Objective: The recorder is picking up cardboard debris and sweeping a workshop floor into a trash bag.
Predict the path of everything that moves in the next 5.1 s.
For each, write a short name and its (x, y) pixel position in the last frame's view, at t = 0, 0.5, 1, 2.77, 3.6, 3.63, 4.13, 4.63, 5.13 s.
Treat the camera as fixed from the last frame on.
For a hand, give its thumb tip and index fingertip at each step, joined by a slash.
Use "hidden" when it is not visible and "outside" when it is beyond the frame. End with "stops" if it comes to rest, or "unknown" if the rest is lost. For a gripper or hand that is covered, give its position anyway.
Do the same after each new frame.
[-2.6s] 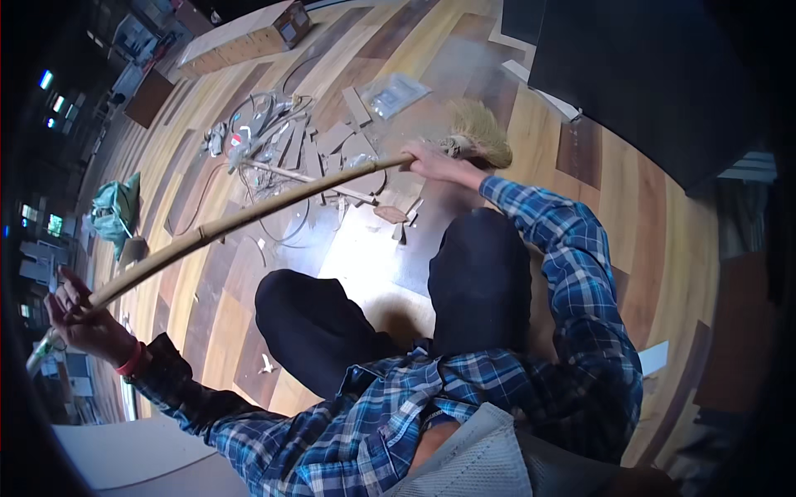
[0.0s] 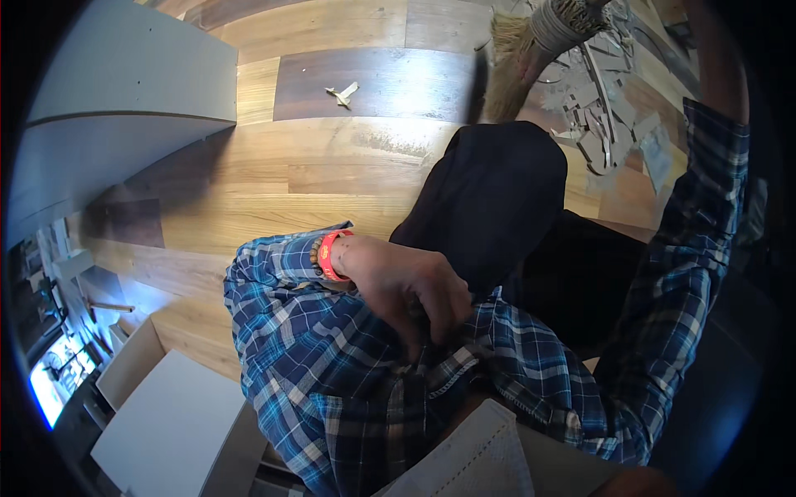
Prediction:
small pale yellow scrap: (342, 94) (342, 73) (507, 54) stops
long thin wooden strip: (603, 59) (603, 59) hidden (609, 44) (608, 83) (603, 84) (622, 16) outside outside
rounded brown cardboard piece: hidden hidden hidden (600, 113) (600, 113) (600, 113) (600, 113) (600, 113) (600, 167)
left hand: (407, 363)/(435, 349) (336, 74)/(327, 71) (380, 50)/outside outside outside (472, 5)/(472, 4) (595, 35)/(590, 28) outside outside

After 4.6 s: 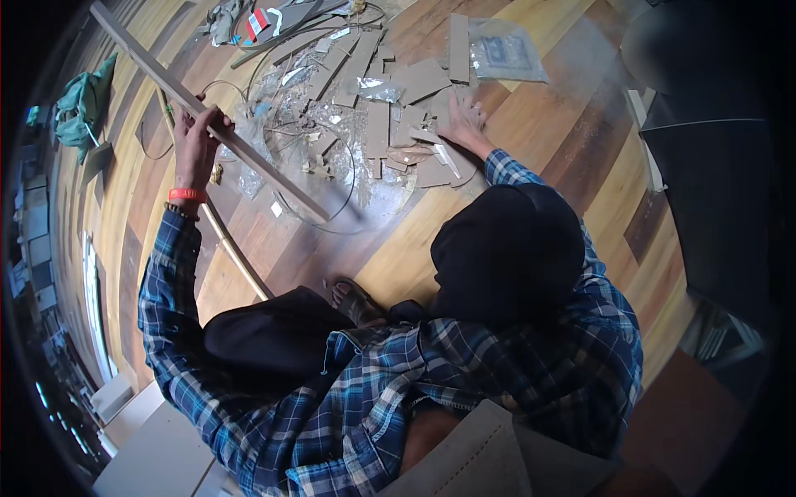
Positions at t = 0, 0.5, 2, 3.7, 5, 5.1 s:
long thin wooden strip: (209, 118) (247, 142) (256, 91) (591, 226) hidden hidden
rounded brown cardboard piece: (448, 109) (477, 102) (283, 130) (629, 245) hidden hidden
half-round brown cardboard piece: (422, 80) (422, 80) (422, 80) (422, 80) (400, 79) (412, 80)
left hand: (228, 101)/(223, 89) (257, 136)/(257, 125) (273, 132)/(267, 119) (281, 103)/(271, 72) (258, 192)/(265, 178) (290, 171)/(297, 156)
right hand: (447, 126)/(465, 89) (492, 101)/(496, 101) (481, 59)/(470, 58) (606, 255)/(629, 244) (430, 86)/(406, 58) (431, 83)/(421, 57)

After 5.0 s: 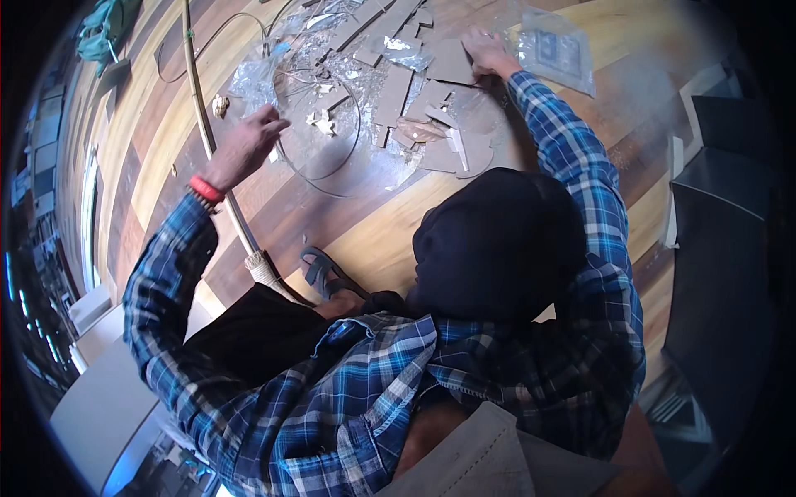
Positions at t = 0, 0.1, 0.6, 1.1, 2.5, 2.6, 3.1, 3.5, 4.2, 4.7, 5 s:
half-round brown cardboard piece: (453, 62) (464, 67) (494, 78) (475, 83) hidden hidden hidden hidden hidden hidden hidden
red and white wrapper strip: (456, 147) (456, 147) (456, 147) (456, 147) (456, 147) (456, 147) (395, 48) hidden hidden hidden hidden
notched rounded cardboard piece: (450, 157) (450, 157) (450, 157) (450, 157) (450, 157) (450, 157) (450, 157) (449, 158) (499, 106) (486, 117) (514, 133)
short brown cardboard piece: hidden hidden hidden hidden (427, 113) (427, 113) (427, 113) (425, 108) (444, 79) hidden hidden
left hand: (276, 137)/(287, 125) (314, 123)/(325, 111) (409, 99)/(390, 63) (385, 92)/(393, 84) (433, 134)/(443, 105) (441, 145)/(461, 120) (384, 74)/(381, 56) (419, 134)/(408, 108) (427, 98)/(425, 96) (452, 114)/(449, 99) (324, 79)/(324, 74)
right hand: (481, 77)/(466, 42) (482, 74)/(481, 46) (514, 96)/(518, 84) (486, 84)/(494, 74) (591, 289)/(600, 275) (592, 331)/(598, 317) (553, 196)/(564, 181) (469, 176)/(464, 135) (495, 114)/(499, 105) (486, 129)/(481, 122) (507, 154)/(513, 145)

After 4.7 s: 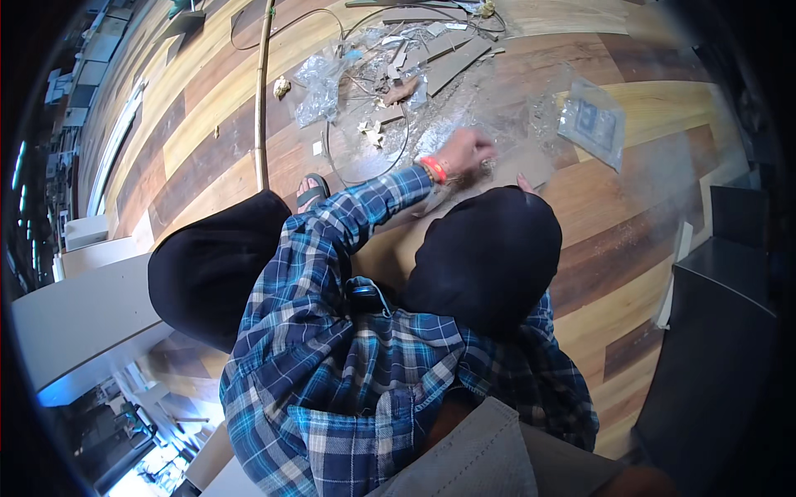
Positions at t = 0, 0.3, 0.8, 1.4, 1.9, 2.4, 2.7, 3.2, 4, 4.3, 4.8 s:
notched rounded cardboard piece: (522, 168) (542, 188) (548, 212) (533, 216) (532, 202) (542, 216) (542, 194) (543, 164) hidden hidden hidden
bunch of long cardboard strips: (451, 62) (451, 62) (451, 62) (462, 59) (462, 60) (486, 97) (495, 127) (519, 186) (550, 401) hidden hidden
narrow brown board strip: hidden hidden (421, 19) (421, 19) (421, 19) (421, 19) (421, 19) hidden hidden hidden (439, 22)
left hand: (493, 159)/(494, 145) (385, 96)/(386, 91) (429, 61)/(424, 47) (457, 72)/(449, 58) (451, 92)/(444, 63) (483, 95)/(488, 104) (492, 134)/(492, 132) (490, 179)/(490, 154) (485, 98)/(488, 88) (448, 39)/(454, 29) (407, 27)/(415, 19)
right hand: (519, 179)/(516, 173) (532, 206)/(538, 200) (531, 226)/(557, 223) (526, 238)/(550, 233) (523, 222)/(546, 221) (529, 233)/(550, 236) (526, 195)/(540, 194) (511, 177)/(511, 168) (533, 397)/(537, 410) (571, 301)/(570, 298) (566, 187)/(585, 170)

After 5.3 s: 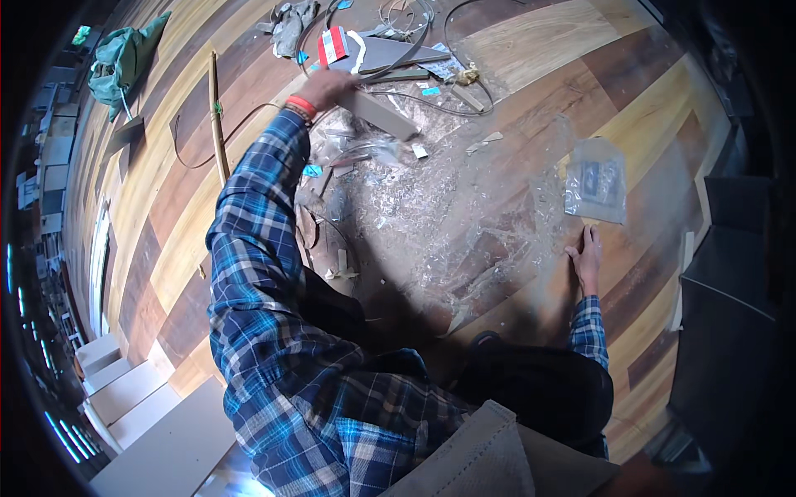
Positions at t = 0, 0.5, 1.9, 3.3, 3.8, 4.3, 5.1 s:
narrow brown board strip: (376, 113) (344, 58) (218, 223) (286, 215) (372, 229) (401, 233) (586, 261)
grey triangular panel: (388, 52) (388, 52) (382, 55) (403, 150) (412, 242) (421, 251) (568, 242)
crumpled clear plastic wrap: (267, 214) (267, 214) (267, 214) (267, 214) (267, 214) (267, 214) (275, 200)
red and white card: (332, 46) (332, 46) (342, 84) hidden hidden hidden hidden
left hand: (342, 94)/(354, 83) (310, 68)/(318, 59) (229, 248)/(233, 244) (289, 234)/(306, 225) (401, 245)/(397, 237) (418, 258)/(406, 242) (296, 215)/(273, 192)
right hand: (569, 250)/(589, 226) (570, 247)/(589, 221) (435, 70)/(434, 51) (452, 86)/(448, 69) (458, 252)/(462, 231) (421, 251)/(432, 250) (577, 267)/(586, 250)

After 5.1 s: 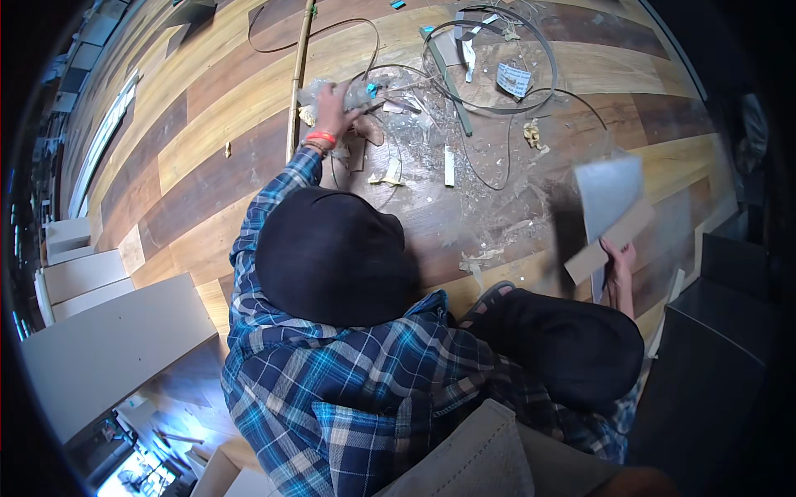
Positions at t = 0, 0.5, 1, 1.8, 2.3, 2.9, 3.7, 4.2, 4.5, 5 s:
grey triangular panel: (607, 205) (560, 431) hidden hidden hidden hidden hidden hidden hidden hidden
crumpled clear plastic wrap: (338, 97) (382, 51) (369, 55) (386, 62) (378, 76) (360, 74) (379, 87) (392, 63) (399, 64) (325, 23)
coiled grey edge banding: (491, 60) (491, 60) (491, 60) (491, 60) (491, 60) (491, 60) (495, 103) (457, 120) (461, 122) (415, 108)
green-grey edging strip: (449, 84) (449, 84) (449, 84) (460, 75) (459, 82) (457, 90) (447, 57) (440, 34) hidden hidden
thin brown cord: (338, 24) (338, 24) (338, 24) (338, 24) (344, 28) (336, 12) (353, 32) hidden hidden hidden
left hand: (362, 109)/(353, 78) (362, 58)/(361, 55) (398, 82)/(375, 58) (415, 78)/(401, 89) (409, 96)/(394, 106) (386, 84)/(379, 93) (428, 100)/(412, 112) (416, 92)/(406, 87) (401, 102)/(423, 70) (349, 54)/(361, 33)
right hand: (602, 243)/(610, 234) (556, 430)/(562, 434) (645, 292)/(653, 279) (477, 154)/(499, 136) (441, 112)/(454, 91) (480, 94)/(482, 95) (425, 135)/(427, 117) (487, 47)/(489, 31) outside outside

